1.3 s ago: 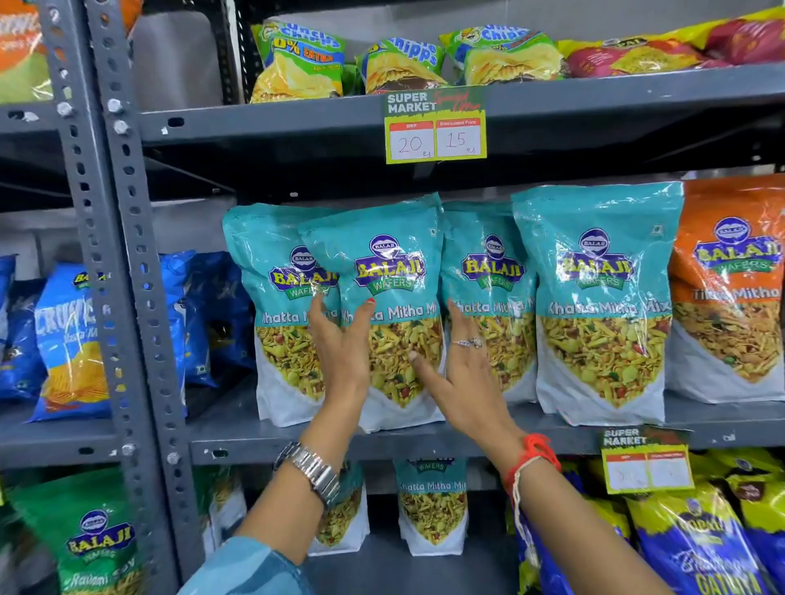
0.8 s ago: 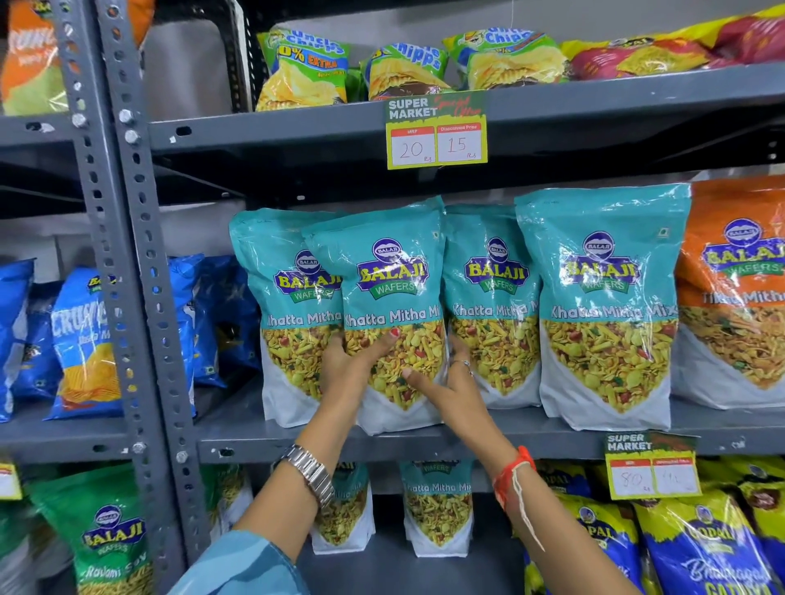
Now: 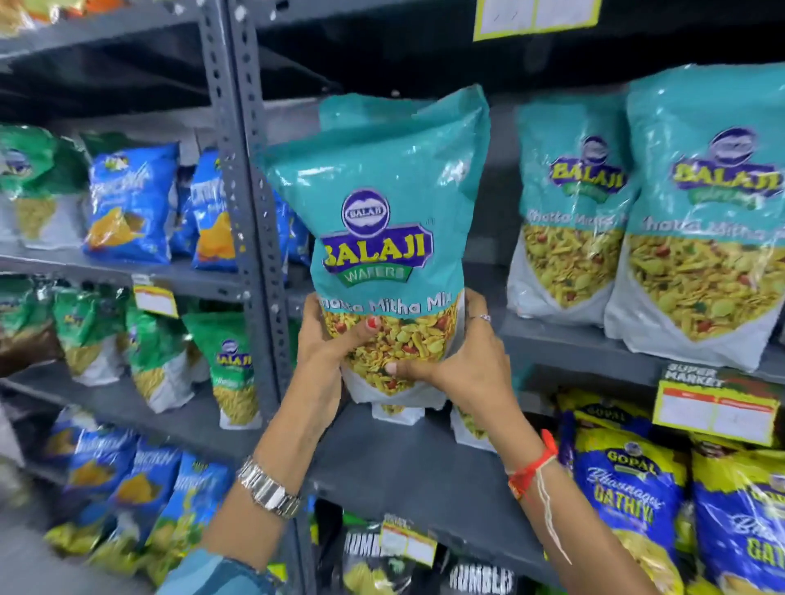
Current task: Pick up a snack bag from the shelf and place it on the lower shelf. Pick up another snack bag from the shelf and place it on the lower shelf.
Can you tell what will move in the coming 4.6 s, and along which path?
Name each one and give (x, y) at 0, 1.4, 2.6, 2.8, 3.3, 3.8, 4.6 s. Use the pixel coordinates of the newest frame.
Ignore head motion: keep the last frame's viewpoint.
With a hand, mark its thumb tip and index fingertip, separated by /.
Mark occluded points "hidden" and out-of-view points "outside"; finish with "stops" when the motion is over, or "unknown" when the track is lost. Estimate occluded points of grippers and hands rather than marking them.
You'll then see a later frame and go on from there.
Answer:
teal Balaji snack bag: (383, 276) (359, 389) stops
teal Balaji snack bag: (718, 221) (718, 221) (710, 219) (718, 220) (659, 240) (524, 404) (481, 432)
left hand: (382, 329)/(351, 290) (347, 408)/(339, 390) (693, 226)/(649, 217) (692, 233)/(643, 224) (597, 286)/(573, 256) (475, 442)/(451, 395) (451, 446)/(442, 420)
right hand: (385, 367)/(446, 291) (379, 439)/(417, 410) (691, 273)/(776, 263) (689, 276)/(770, 263) (599, 327)/(700, 292) (468, 465)/(530, 435) (448, 464)/(493, 457)

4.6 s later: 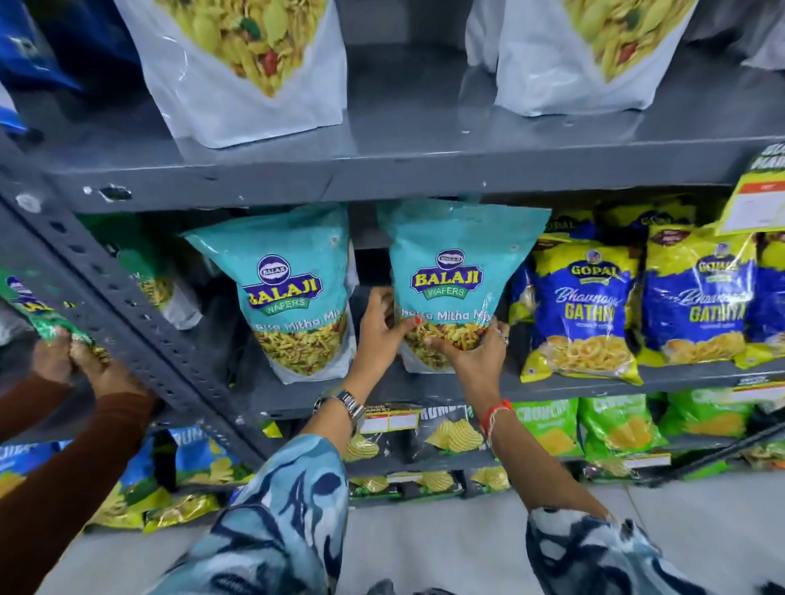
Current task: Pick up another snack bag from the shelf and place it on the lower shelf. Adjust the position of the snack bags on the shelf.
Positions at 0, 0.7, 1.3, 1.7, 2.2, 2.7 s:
teal Balaji snack bag: (583, 31) (583, 31) outside outside outside outside
teal Balaji snack bag: (245, 49) (245, 49) (245, 49) (245, 49) (245, 49) outside
left hand: (417, 317)/(402, 292) (490, 287)/(482, 270) outside outside outside outside
right hand: (422, 339)/(464, 312) (568, 280)/(587, 265) outside outside outside (273, 19)/outside

